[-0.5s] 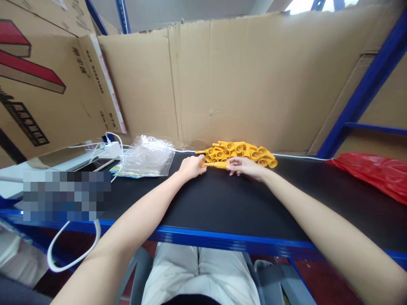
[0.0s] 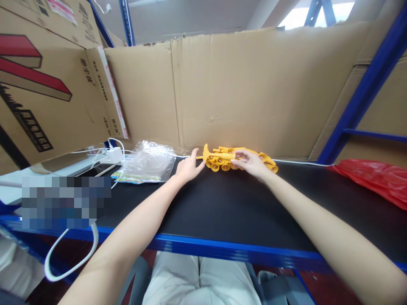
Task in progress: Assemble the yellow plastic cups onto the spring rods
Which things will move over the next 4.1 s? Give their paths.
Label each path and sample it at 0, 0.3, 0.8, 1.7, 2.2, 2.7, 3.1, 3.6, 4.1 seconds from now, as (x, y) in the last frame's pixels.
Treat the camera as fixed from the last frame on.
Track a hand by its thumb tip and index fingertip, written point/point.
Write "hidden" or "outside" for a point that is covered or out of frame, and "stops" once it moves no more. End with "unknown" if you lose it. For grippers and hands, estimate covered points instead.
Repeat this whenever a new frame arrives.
yellow plastic pipe-shaped piece: (221, 156) (230, 135) (224, 147) stops
clear plastic bag with colorful header: (148, 164) (148, 164) (148, 164) (148, 164) (148, 164) (148, 164) (148, 164) (151, 161) (156, 159)
left hand: (205, 162)/(198, 151) (200, 167)/(198, 169) (202, 169)/(200, 171) (159, 152)/(145, 142) (136, 165)/(117, 158) unknown
right hand: (232, 160)/(233, 154) (237, 143)/(239, 134) (228, 151)/(224, 147) (231, 170)/(221, 163) stops

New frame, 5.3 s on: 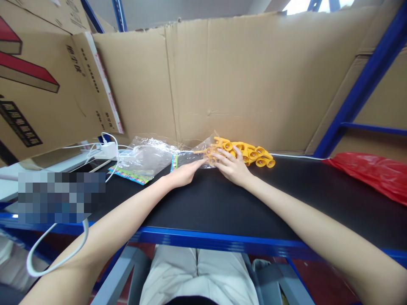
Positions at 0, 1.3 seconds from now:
clear plastic bag with colorful header: (194, 156) (183, 157)
left hand: (194, 172)/(209, 159) (167, 171)/(175, 158)
right hand: (220, 166)/(211, 164) (222, 157)/(219, 145)

